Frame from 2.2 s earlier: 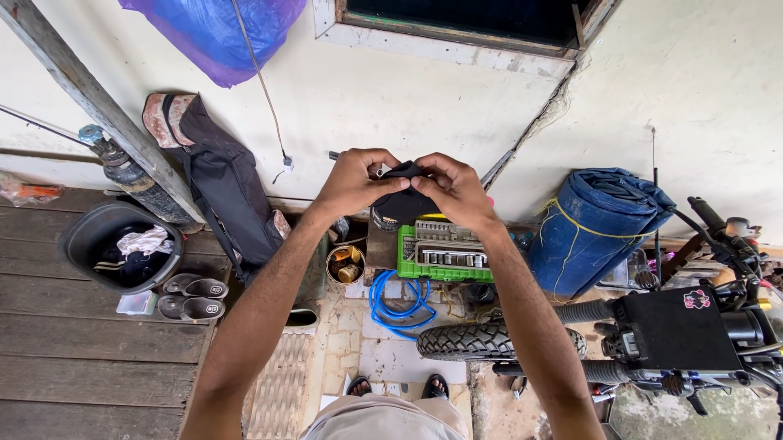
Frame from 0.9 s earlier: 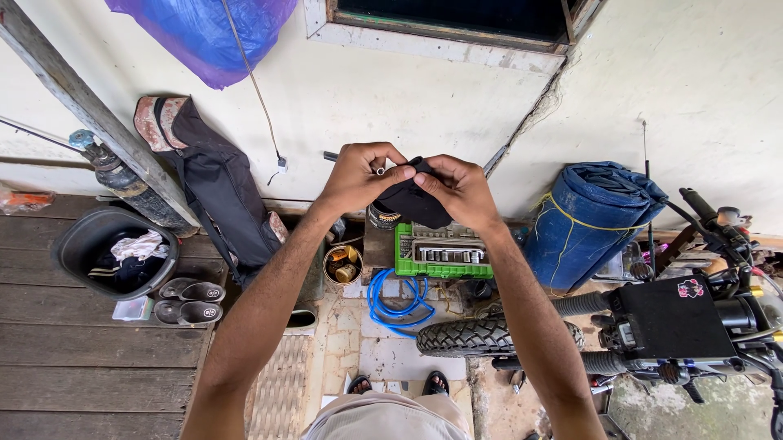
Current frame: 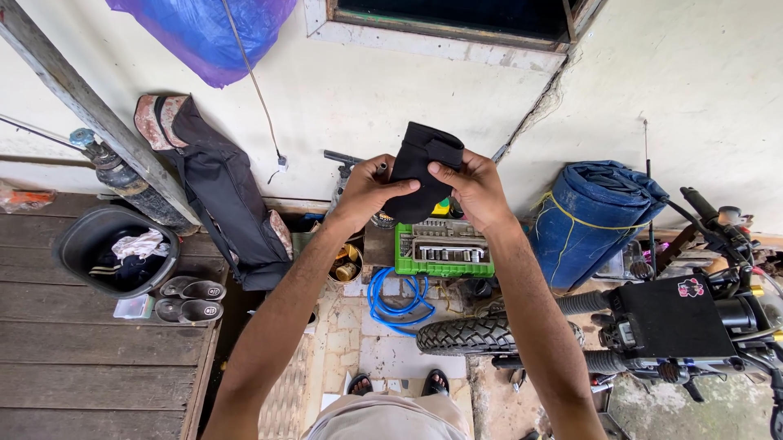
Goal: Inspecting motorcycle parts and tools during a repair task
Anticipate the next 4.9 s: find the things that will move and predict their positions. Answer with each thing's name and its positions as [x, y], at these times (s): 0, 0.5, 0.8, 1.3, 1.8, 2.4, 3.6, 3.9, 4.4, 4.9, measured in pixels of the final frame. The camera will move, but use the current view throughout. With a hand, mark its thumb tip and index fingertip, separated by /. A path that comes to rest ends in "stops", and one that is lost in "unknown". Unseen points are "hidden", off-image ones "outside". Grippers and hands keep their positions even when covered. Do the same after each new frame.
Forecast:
black cloth: [422, 171] [425, 155] [424, 165] [407, 197] [399, 187] [396, 187] [409, 196] [415, 186] [411, 205] [418, 208]
small metal socket: [380, 170] [377, 172] [375, 174] [374, 171] [372, 168] [365, 170] [356, 187] [360, 188] [361, 190] [379, 188]
left hand: [429, 187]/[413, 180] [419, 171]/[427, 184] [418, 172]/[389, 155] [417, 168]/[412, 180] [415, 170]/[401, 167] [405, 169]/[385, 168] [399, 172]/[391, 193] [387, 170]/[381, 196] [403, 189]/[402, 178] [421, 193]/[412, 173]
right hand: [421, 164]/[426, 153] [425, 166]/[429, 153] [420, 180]/[422, 160] [415, 195]/[426, 164] [414, 179]/[432, 150] [405, 202]/[423, 146] [447, 160]/[439, 146] [462, 152]/[459, 138] [433, 163]/[430, 141] [432, 159]/[439, 140]

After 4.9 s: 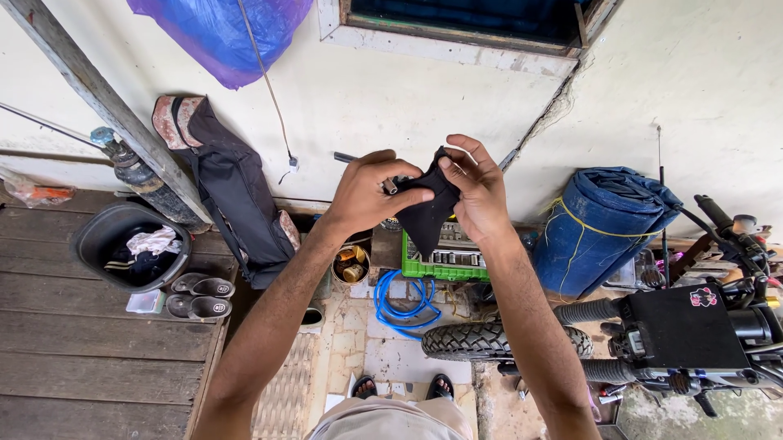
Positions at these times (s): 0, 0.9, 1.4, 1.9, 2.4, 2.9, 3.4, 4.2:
black cloth: [427, 208] [419, 217] [418, 200] [410, 177] [405, 160] [410, 195] [439, 170] [427, 167]
small metal socket: [389, 187] [390, 185] [385, 181] [371, 170] [369, 175] [385, 181] [364, 177] [409, 208]
left hand: [430, 192]/[422, 173] [419, 177]/[420, 166] [414, 172]/[410, 161] [397, 152]/[390, 160] [391, 149]/[389, 165] [411, 165]/[402, 173] [403, 174]/[376, 173] [404, 176]/[425, 182]
right hand: [442, 160]/[449, 141] [418, 190]/[415, 168] [422, 174]/[410, 160] [439, 162]/[449, 152] [430, 168]/[421, 160] [420, 174]/[417, 165] [464, 150]/[466, 149] [443, 173]/[436, 165]

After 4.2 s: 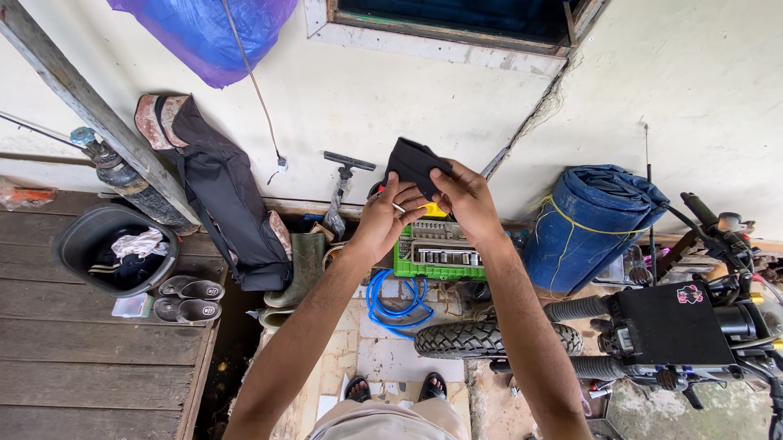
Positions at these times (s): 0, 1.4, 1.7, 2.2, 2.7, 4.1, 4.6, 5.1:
black cloth: [416, 166] [409, 186] [417, 176] [416, 173] [417, 183] [403, 223] [409, 208] [418, 205]
small metal socket: [399, 208] [372, 195] [365, 200] hidden hidden hidden hidden [380, 182]
left hand: [392, 175]/[415, 181] [390, 174]/[406, 170] [382, 190]/[383, 185] [402, 195]/[392, 201] [400, 205]/[394, 208] [410, 212]/[411, 204] [417, 187]/[419, 195] [419, 188]/[410, 152]
right hand: [432, 172]/[425, 164] [414, 169]/[407, 161] [436, 157]/[424, 151] [437, 161]/[422, 170] [430, 161]/[423, 160] [423, 206]/[422, 192] [429, 189]/[426, 179] [422, 193]/[426, 181]

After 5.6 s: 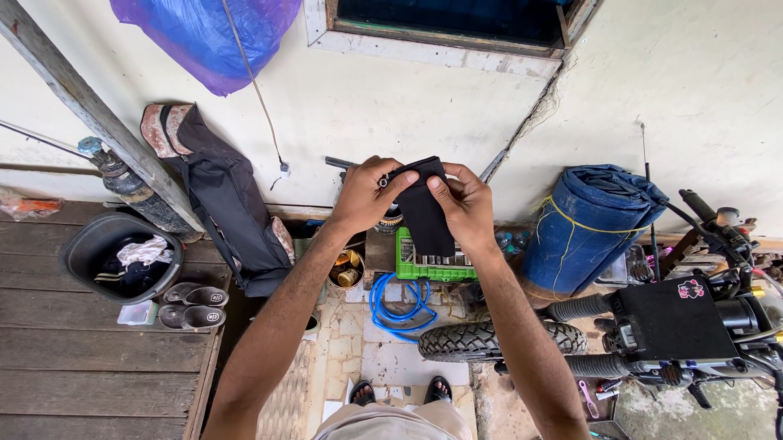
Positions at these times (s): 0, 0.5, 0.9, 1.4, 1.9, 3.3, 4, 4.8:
black cloth: [425, 205] [415, 193] [423, 189] [411, 178] [405, 182] [412, 185] [404, 190] [449, 188]
small metal socket: [383, 181] hidden hidden hidden hidden [383, 199] hidden hidden
left hand: [413, 168]/[410, 175] [396, 155]/[399, 176] [408, 166]/[406, 157] [407, 183]/[404, 171] [398, 175]/[404, 164] [400, 192]/[406, 176] [385, 171]/[386, 205] [442, 167]/[432, 188]
right hand: [428, 178]/[426, 168] [412, 216]/[411, 206] [415, 197]/[415, 193] [407, 182]/[399, 183] [414, 174]/[412, 163] [414, 182]/[418, 164] [398, 196]/[398, 175] [454, 166]/[438, 175]

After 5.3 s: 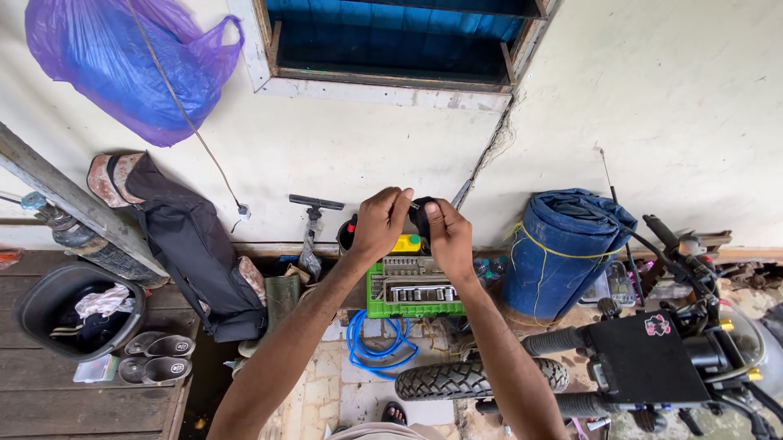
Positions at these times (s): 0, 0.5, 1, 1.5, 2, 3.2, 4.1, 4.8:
black cloth: [421, 216] [469, 213] [466, 202] [476, 202] [481, 195] [439, 183] [443, 261] [450, 265]
small metal socket: hidden [424, 180] hidden hidden hidden [427, 186] [417, 225] [437, 256]
left hand: [408, 191]/[404, 213] [434, 183]/[437, 177] [450, 215]/[453, 205] [465, 196]/[459, 199] [466, 181]/[463, 205] [423, 176]/[416, 201] [416, 222]/[414, 223] [438, 250]/[436, 251]
right hand: [435, 205]/[420, 210] [483, 195]/[462, 210] [467, 198]/[465, 192] [484, 187]/[468, 192] [482, 189]/[483, 195] [443, 175]/[443, 191] [446, 250]/[441, 249] [441, 253]/[441, 257]

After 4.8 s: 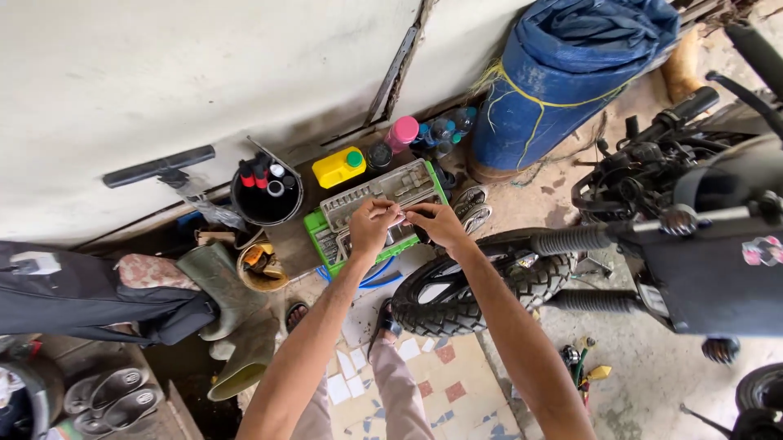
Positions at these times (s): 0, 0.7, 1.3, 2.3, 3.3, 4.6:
black cloth: [422, 225] [416, 198] [414, 195] [409, 192] [449, 206] [686, 388]
left hand: [396, 206]/[392, 205] [395, 208]/[398, 203] [396, 208]/[396, 209] [391, 208]/[390, 207] [460, 213]/[442, 192] [683, 398]/[649, 352]
right hand: [403, 212]/[403, 211] [407, 198]/[406, 195] [405, 201]/[404, 197] [403, 199]/[403, 196] [480, 179]/[452, 177] [723, 407]/[708, 385]

